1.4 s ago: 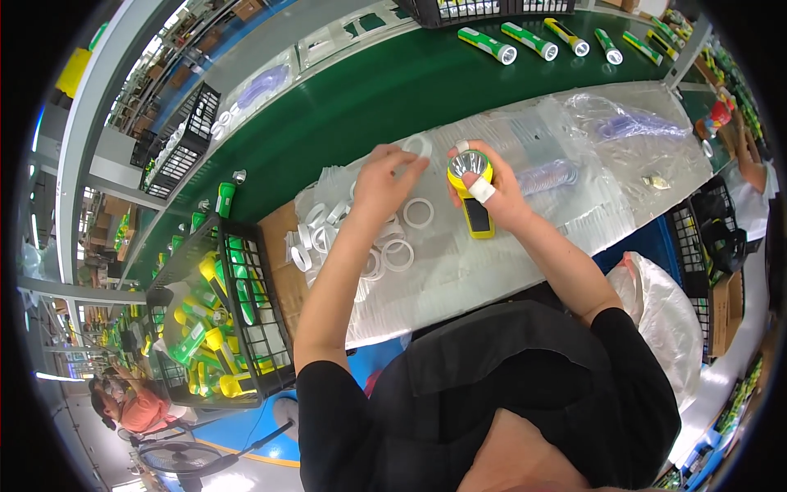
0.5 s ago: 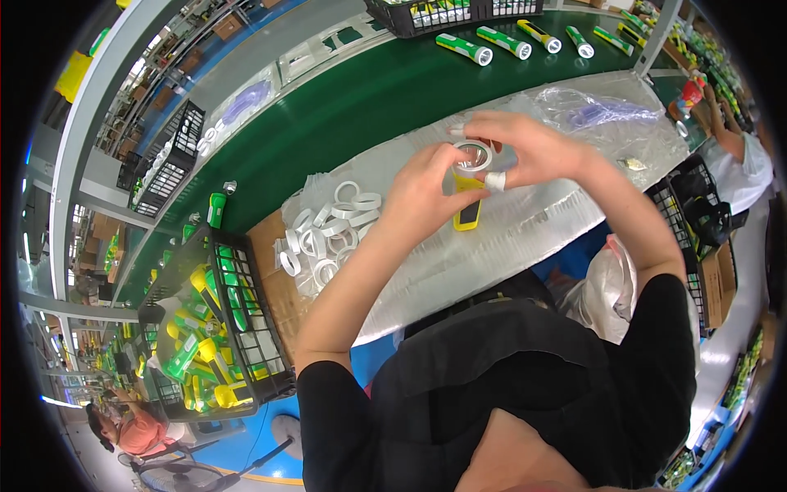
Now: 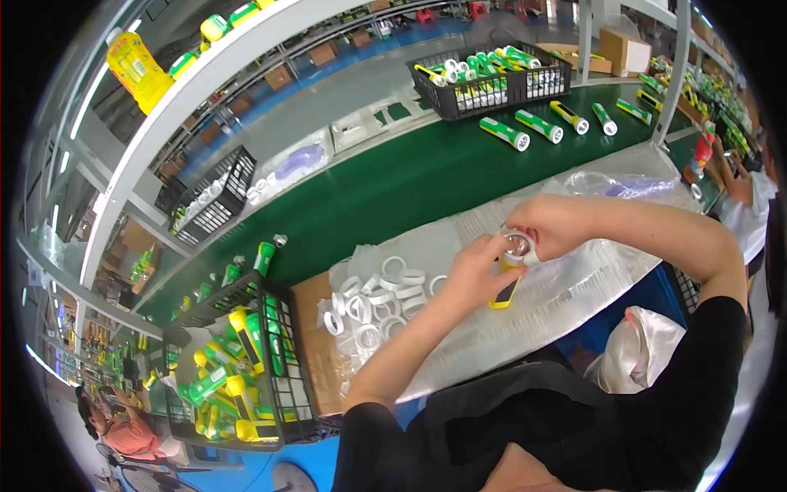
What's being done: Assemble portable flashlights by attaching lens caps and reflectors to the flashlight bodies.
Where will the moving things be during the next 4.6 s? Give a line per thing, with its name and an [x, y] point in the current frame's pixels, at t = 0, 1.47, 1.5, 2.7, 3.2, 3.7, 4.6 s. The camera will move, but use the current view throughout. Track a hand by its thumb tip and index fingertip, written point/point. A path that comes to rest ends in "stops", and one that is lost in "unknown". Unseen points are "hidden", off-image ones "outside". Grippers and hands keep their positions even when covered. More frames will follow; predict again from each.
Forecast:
yellow and green flashlight: [507, 280] [504, 282] [504, 280] [509, 297] [443, 165] [514, 124] [514, 124]
white plastic ring cap: [516, 245] [515, 237] [514, 235] [545, 264] hidden hidden hidden
yellow and green flashlight: [263, 258] [263, 258] [263, 258] [263, 258] [263, 258] [319, 195] [524, 329]
left hand: [519, 269]/[513, 244] [518, 263]/[510, 241] [519, 262]/[510, 239] [527, 327]/[531, 258] [372, 207]/[348, 186] [323, 220]/[311, 211] [504, 283]/[513, 281]
right hand: [530, 254]/[522, 238] [512, 247]/[527, 220] [514, 247]/[529, 220] [547, 296]/[534, 240] [471, 146]/[472, 140] [459, 175]/[454, 169] [508, 322]/[491, 304]

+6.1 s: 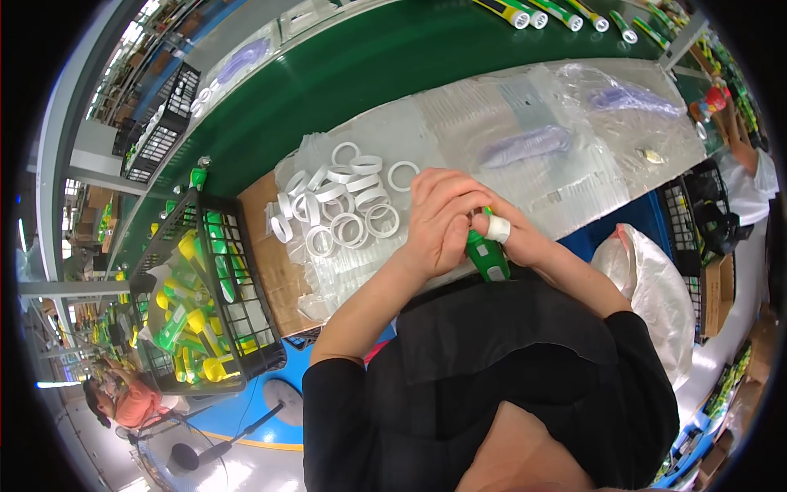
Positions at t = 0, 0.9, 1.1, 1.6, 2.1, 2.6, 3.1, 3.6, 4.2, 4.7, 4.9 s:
yellow and green flashlight: [486, 250] [468, 171] [470, 168] [470, 176] [468, 174] [467, 170] [458, 168] [467, 169] [474, 173] stops
white plastic ring cap: hidden [437, 146] [432, 139] [475, 99] [479, 92] [477, 85] [428, 78] [441, 145] [474, 132] [485, 136] [491, 134]
left hand: [469, 217]/[485, 193] [451, 182]/[438, 147] [451, 169]/[437, 136] [480, 126]/[467, 112] [487, 118]/[468, 105] [479, 108]/[465, 101] [437, 100]/[430, 103] [456, 175]/[440, 150] [478, 171]/[471, 141] [496, 169]/[483, 139] [497, 168]/[486, 138]
right hand: [470, 213]/[452, 191] [445, 155]/[440, 126] [444, 157]/[438, 125] [441, 170]/[435, 141] [440, 179]/[429, 135] [435, 178]/[429, 132] [439, 175]/[433, 135] [450, 162]/[443, 122] [496, 155]/[483, 108] [517, 148]/[493, 126] [511, 149]/[495, 126]

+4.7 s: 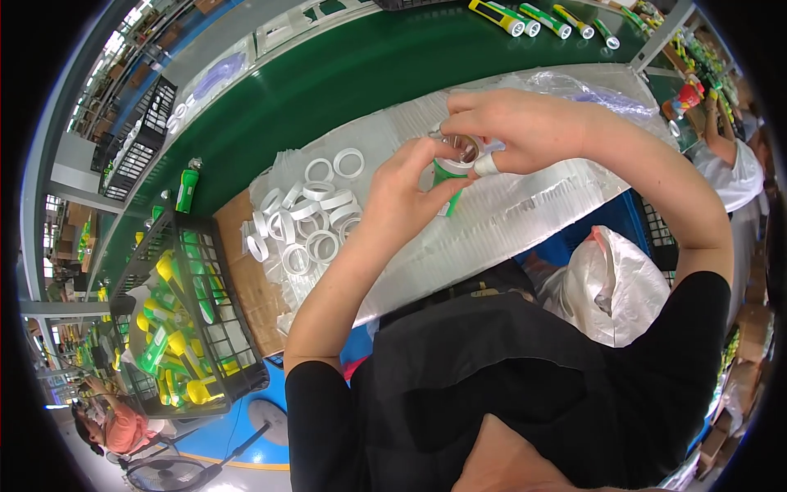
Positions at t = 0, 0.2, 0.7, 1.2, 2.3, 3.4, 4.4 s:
yellow and green flashlight: [450, 184] [453, 185] [455, 184] [458, 184] [444, 227] [474, 31] [474, 31]
white plastic ring cap: [456, 150] [462, 148] [458, 143] [463, 147] [422, 212] hidden hidden
yellow and green flashlight: [187, 191] [187, 191] [187, 191] [187, 191] [187, 191] [276, 83] [491, 271]
left hand: [468, 182]/[454, 154] [469, 182]/[457, 153] [465, 178]/[453, 150] [463, 176]/[462, 148] [457, 227]/[440, 180] [311, 106]/[294, 100] [479, 233]/[494, 209]
right hand: [489, 160]/[464, 140] [482, 162]/[466, 140] [466, 164]/[477, 130] [457, 171]/[471, 125] [439, 280]/[415, 255] [385, 101]/[371, 83] [457, 233]/[443, 223]

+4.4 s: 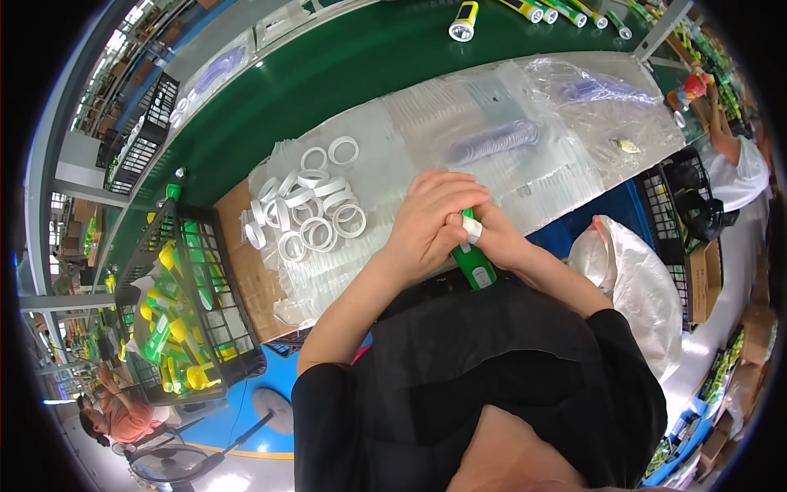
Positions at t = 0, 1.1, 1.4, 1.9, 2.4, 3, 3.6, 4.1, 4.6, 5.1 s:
yellow and green flashlight: [471, 256] [447, 241] [412, 174] [415, 152] [425, 158] [443, 164] [441, 177] [438, 195] [437, 215] [437, 219]
white plastic ring cap: hidden hidden hidden [384, 126] [412, 134] [453, 130] [467, 131] [457, 137] hidden hidden
left hand: [464, 218]/[483, 194] [435, 213]/[452, 186] [382, 147]/[367, 119] [385, 146]/[375, 115] [420, 170]/[416, 138] [460, 165]/[448, 132] [463, 163]/[461, 130] [456, 159]/[456, 134] [460, 154]/[454, 131] [466, 147]/[450, 122]
right hand: [445, 219]/[433, 210] [437, 216]/[416, 195] [428, 161]/[409, 144] [410, 148]/[401, 127] [430, 143]/[409, 104] [488, 141]/[456, 117] [475, 150]/[479, 110] [443, 146]/[461, 114] [440, 155]/[453, 113] [436, 126]/[454, 102]

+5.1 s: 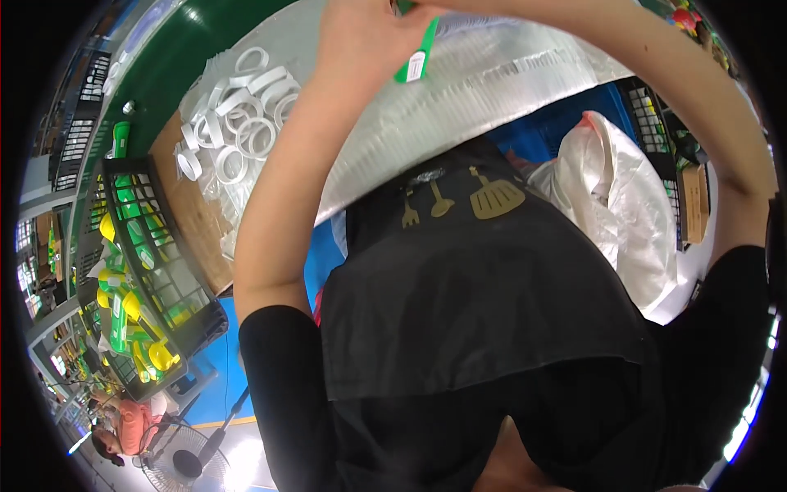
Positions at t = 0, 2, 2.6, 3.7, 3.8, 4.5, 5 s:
yellow and green flashlight: [417, 47] [407, 34] outside outside stops
yellow and green flashlight: hidden hidden hidden [75, 217] [79, 192] [533, 58] [476, 86]
yellow and green flashlight: hidden hidden hidden [45, 222] [48, 196] outside outside
left hand: [439, 11]/outside [411, 35]/outside [265, 36]/outside [72, 197]/[51, 194] [75, 174]/[51, 166] outside outside/[457, 15]
right hand: outside [390, 70]/[391, 22] [361, 20]/outside [217, 83]/[197, 76] [196, 94]/[180, 85] [559, 20]/[495, 17] [457, 82]/[426, 58]

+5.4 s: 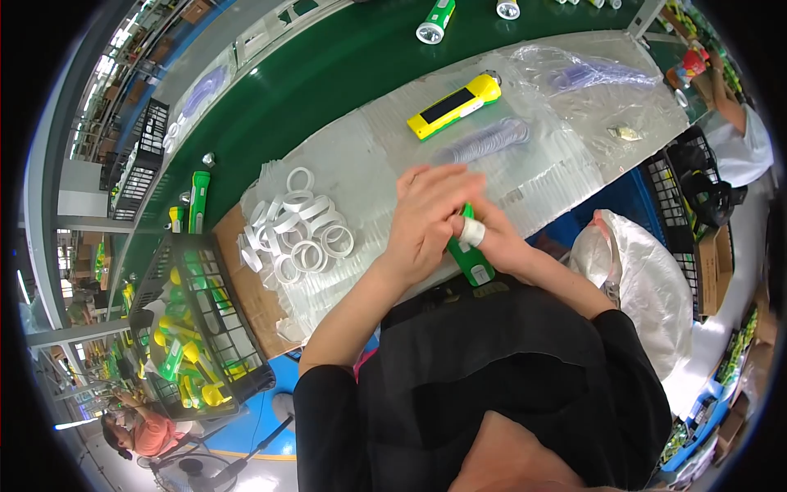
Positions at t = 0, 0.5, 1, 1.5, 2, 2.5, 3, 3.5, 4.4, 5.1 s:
yellow and green flashlight: [470, 252] [483, 239] [424, 269] [351, 187] [362, 186] [357, 199] [373, 205] [369, 196] [385, 10] [394, 13]
yellow and green flashlight: [454, 106] [454, 106] [454, 106] [454, 106] [454, 106] [454, 106] [454, 106] [454, 106] [454, 106] [453, 142]
white plastic ring cap: hidden hidden hidden hidden [300, 149] [330, 167] [372, 160] [366, 147] [404, 9] [420, 20]
left hand: [463, 214]/[478, 187] [445, 174]/[429, 141] [416, 237]/[425, 204] [313, 154]/[292, 137] [331, 170]/[323, 149] [370, 193]/[366, 159] [417, 174]/[399, 145] [414, 154]/[399, 130] [436, 82]/[412, 43] [441, 172]/[428, 129]
right hand: [445, 223]/[435, 197] [486, 207]/[463, 181] [417, 242]/[402, 226] [361, 165]/[351, 138] [359, 165]/[351, 140] [378, 167]/[358, 108] [432, 150]/[403, 133] [407, 162]/[400, 125] [401, 17]/[408, 0] [450, 114]/[437, 110]

